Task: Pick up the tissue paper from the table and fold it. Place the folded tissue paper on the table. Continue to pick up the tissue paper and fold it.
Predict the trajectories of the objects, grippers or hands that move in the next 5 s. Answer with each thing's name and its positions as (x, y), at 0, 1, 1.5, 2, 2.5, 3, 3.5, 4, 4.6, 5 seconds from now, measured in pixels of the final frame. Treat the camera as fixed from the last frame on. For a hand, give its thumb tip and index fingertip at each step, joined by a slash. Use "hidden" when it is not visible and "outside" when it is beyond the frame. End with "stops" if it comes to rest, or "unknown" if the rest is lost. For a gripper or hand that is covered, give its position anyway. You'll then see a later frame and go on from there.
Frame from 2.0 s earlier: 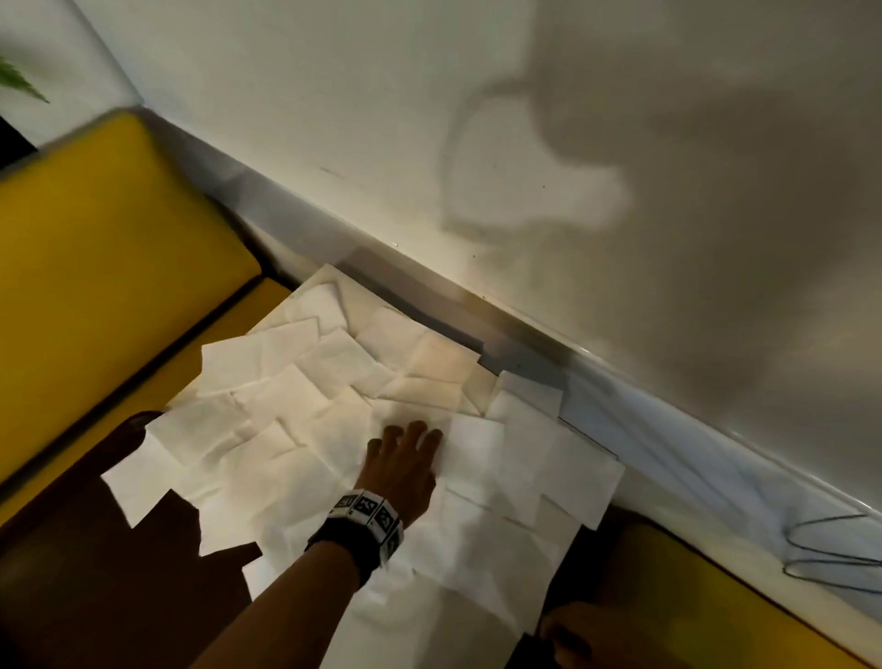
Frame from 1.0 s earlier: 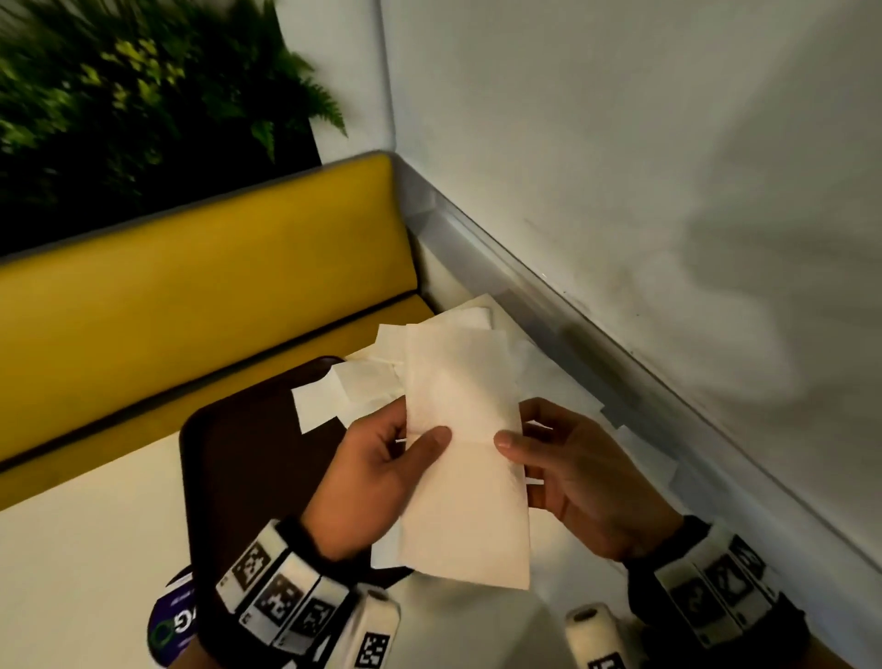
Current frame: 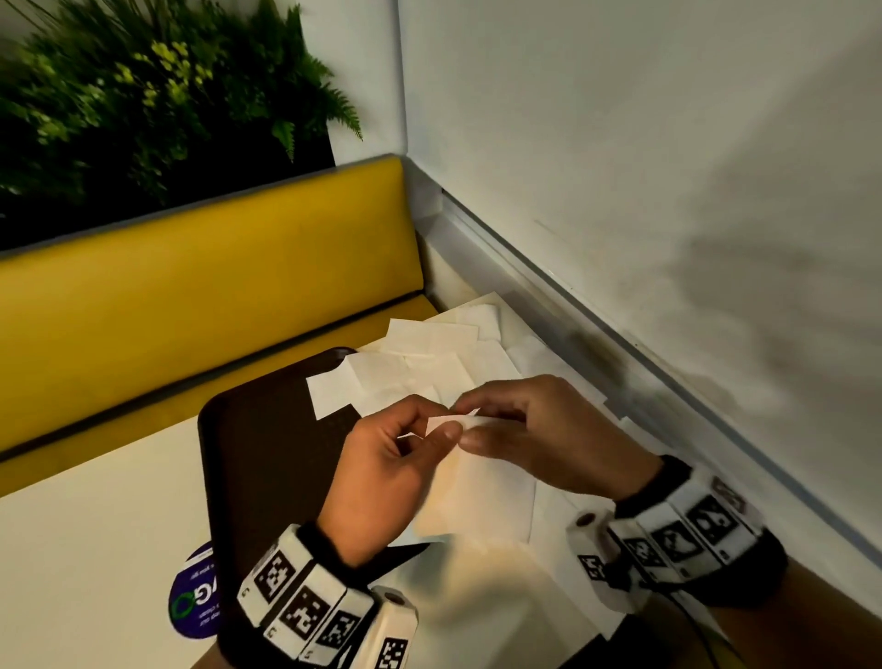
white tissue paper: (475, 483) (424, 668) (421, 651) stops
white tissue paper: hidden (494, 444) (509, 442) (510, 444) (508, 440) (500, 425) (474, 472) (459, 513) (447, 479) (430, 511)
left hand: (461, 422)/(461, 430) (392, 630)/(383, 605) (496, 473)/(497, 435) (487, 433)/(483, 432) (479, 440)/(485, 441) (486, 420)/(489, 422) (451, 461)/(438, 434) (393, 458)/(419, 447) (422, 477)/(420, 459) (423, 482)/(422, 476)
right hand: (476, 434)/(459, 413) (429, 613)/(434, 595) (574, 583)/(579, 581) (601, 579)/(602, 580) (601, 567)/(601, 570) (558, 424)/(566, 404) (487, 443)/(485, 409) (477, 489)/(478, 453) (485, 495)/(487, 465) (420, 501)/(422, 469)

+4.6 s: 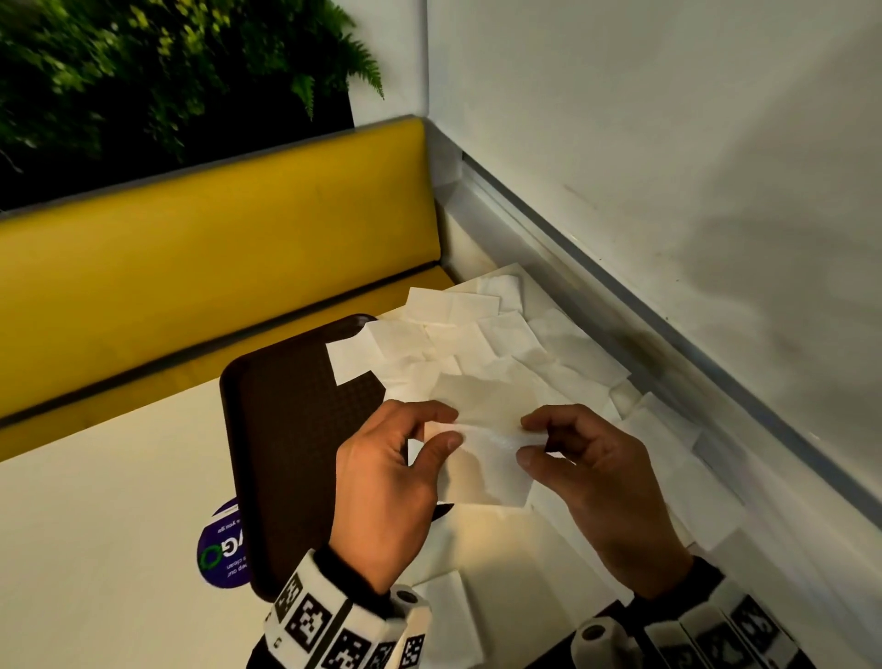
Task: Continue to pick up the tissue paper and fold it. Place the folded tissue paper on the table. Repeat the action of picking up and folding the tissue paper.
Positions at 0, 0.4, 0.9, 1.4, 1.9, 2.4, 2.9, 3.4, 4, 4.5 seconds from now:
white tissue paper: (485, 441) (467, 472) (428, 635) (436, 633) (440, 620) stops
white tissue paper: hidden hidden (475, 433) (475, 433) (475, 433) (480, 437) (479, 425) (478, 419) (497, 431) (470, 452)
left hand: (459, 438)/(459, 420) (460, 443)/(461, 436) (397, 606)/(391, 604) (400, 603)/(397, 594) (475, 464)/(453, 444) (475, 430)/(455, 407) (501, 463)/(493, 436) (517, 447)/(492, 423) (475, 404)/(472, 396) (414, 433)/(426, 430)
right hand: (523, 458)/(527, 428) (458, 462)/(459, 431) (442, 587)/(465, 598) (446, 587)/(457, 592) (543, 545)/(552, 542) (608, 541)/(611, 542) (593, 526)/(597, 529) (601, 530)/(600, 529) (538, 408)/(526, 414) (499, 450)/(483, 439)

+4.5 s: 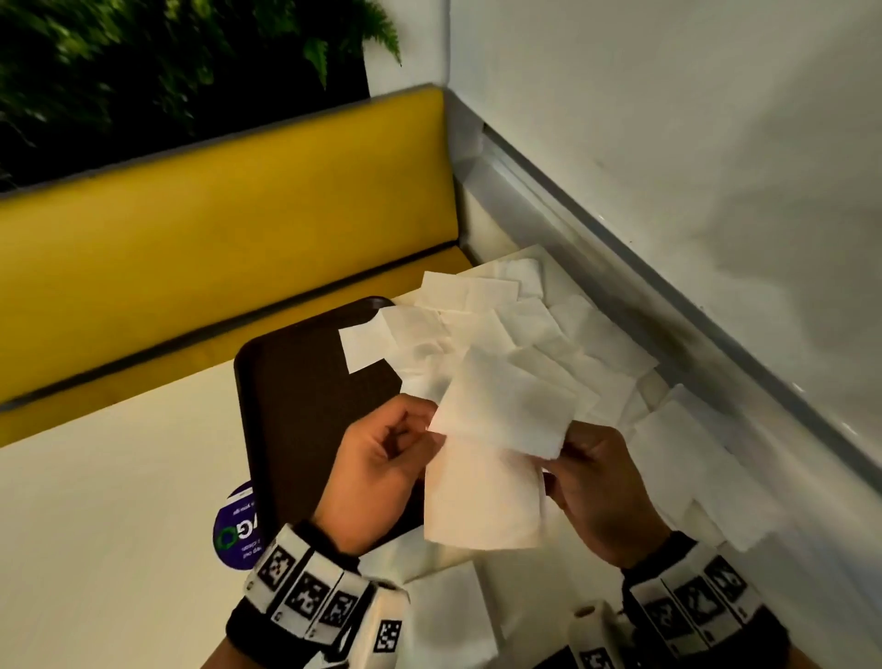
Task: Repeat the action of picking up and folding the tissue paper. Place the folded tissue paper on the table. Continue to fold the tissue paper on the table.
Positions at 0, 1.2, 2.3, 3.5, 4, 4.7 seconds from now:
white tissue paper: (489, 448) (439, 625) (452, 599) stops
white tissue paper: hidden (462, 412) (474, 392) (504, 382) (489, 406) (515, 402)
left hand: (430, 428)/(443, 425) (408, 591)/(395, 613) (520, 458)/(511, 409) (502, 408)/(492, 410) (430, 294)/(451, 313) (482, 406)/(483, 385)
right hand: (521, 448)/(504, 437) (454, 578)/(461, 584) (591, 569)/(598, 574) (591, 506)/(593, 497) (506, 383)/(503, 380) (542, 395)/(560, 359)

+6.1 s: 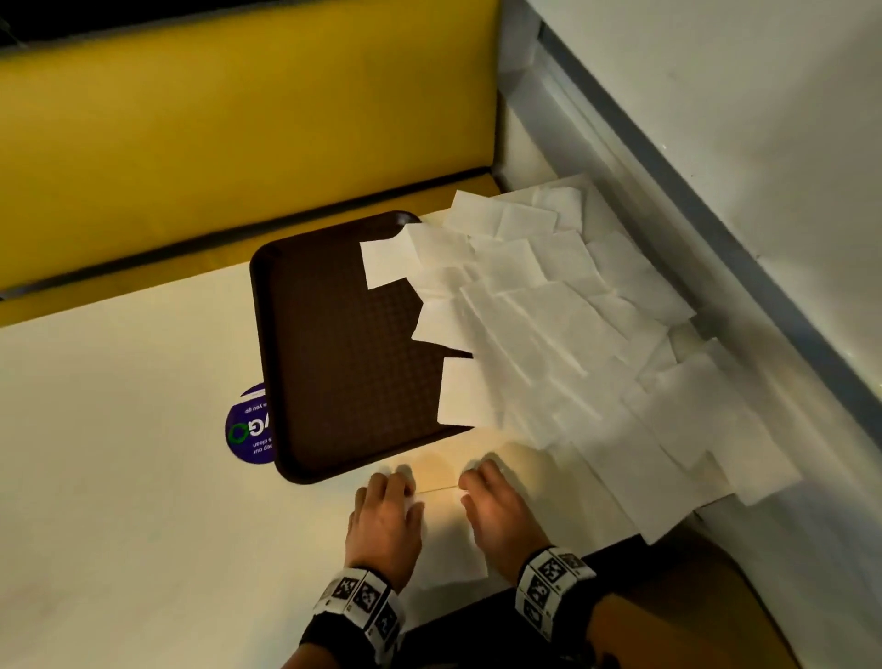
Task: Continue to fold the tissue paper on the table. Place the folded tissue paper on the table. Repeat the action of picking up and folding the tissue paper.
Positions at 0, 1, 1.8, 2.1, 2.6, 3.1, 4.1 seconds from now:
white tissue paper: (445, 538) hidden (453, 510) (453, 510) (453, 510) (453, 510) hidden
white tissue paper: (558, 327) (580, 315) (553, 265) (535, 294) (522, 351) (459, 511) (465, 513)
left hand: (421, 500)/(413, 486) (561, 322)/(567, 311) (517, 253)/(517, 238) (489, 311)/(496, 272) (498, 307)/(505, 302) (427, 475)/(432, 479) (497, 416)/(498, 372)
right hand: (465, 490)/(459, 483) (667, 498)/(682, 478) (583, 278)/(589, 247) (563, 306)/(600, 248) (509, 313)/(514, 294) (473, 473)/(470, 473) (541, 475)/(550, 470)

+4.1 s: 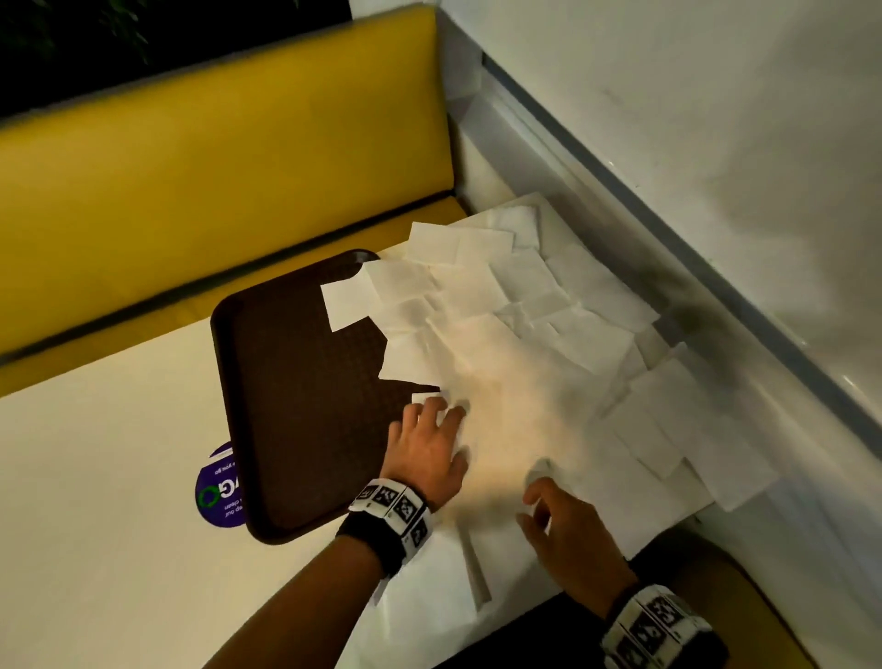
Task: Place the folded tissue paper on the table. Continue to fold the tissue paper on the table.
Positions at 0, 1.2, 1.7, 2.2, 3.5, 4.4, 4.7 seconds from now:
white tissue paper: (462, 386) (507, 339) (486, 355) (481, 420) (397, 603) (461, 571) (461, 571)
white tissue paper: (456, 428) (456, 428) (456, 428) (456, 428) (456, 428) (474, 429) (468, 418)
left hand: (466, 452)/(463, 406) (466, 333)/(469, 340) (424, 272)/(426, 279) (401, 336)/(440, 337) (400, 543)/(391, 553) (458, 406)/(447, 407) (488, 404)/(480, 399)
right hand: (512, 512)/(522, 504) (532, 402)/(550, 345) (495, 339)/(483, 320) (537, 366)/(510, 367) (437, 537)/(445, 544) (541, 471)/(545, 462) (487, 406)/(479, 356)

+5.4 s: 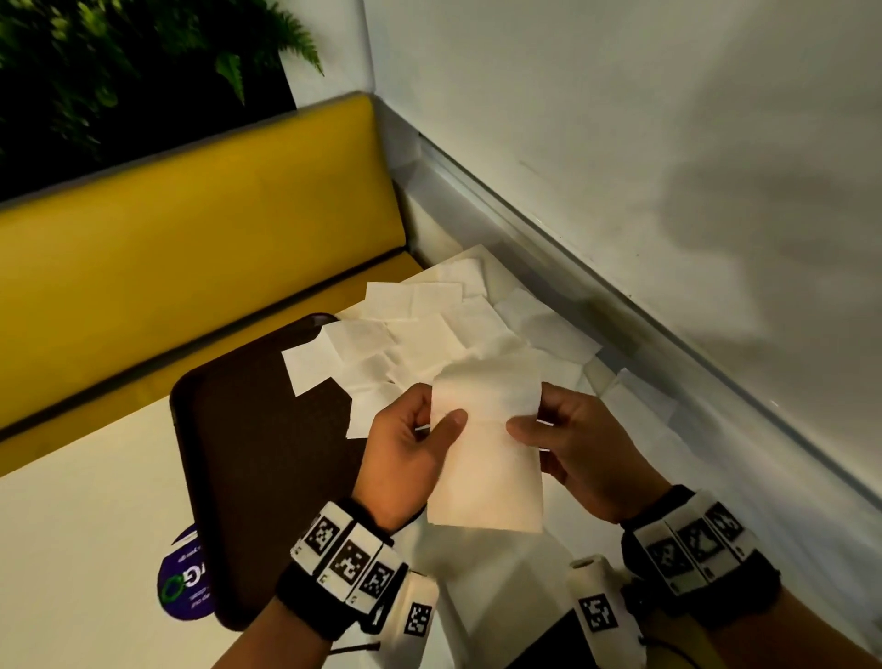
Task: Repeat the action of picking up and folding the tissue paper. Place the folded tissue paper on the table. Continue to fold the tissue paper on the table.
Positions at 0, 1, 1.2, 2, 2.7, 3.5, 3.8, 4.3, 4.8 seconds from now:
white tissue paper: (485, 444) (486, 460) (437, 525) (393, 659) (412, 601) stops
white tissue paper: (375, 411) (375, 411) (375, 411) (375, 411) (387, 415) (428, 447) (441, 438) (468, 472) (450, 468)
left hand: (455, 415)/(460, 404) (456, 408)/(458, 415) (410, 473)/(413, 479) (375, 614)/(365, 599) (437, 443)/(408, 392) (389, 413)/(388, 406) (403, 416)/(410, 402) (419, 402)/(440, 422) (426, 405)/(425, 411)
right hand: (510, 418)/(497, 389) (512, 410)/(502, 409) (482, 469)/(477, 468) (418, 589)/(418, 575) (536, 567)/(529, 541) (460, 433)/(465, 364) (468, 418)/(450, 389) (485, 431)/(466, 432) (464, 408)/(459, 408)

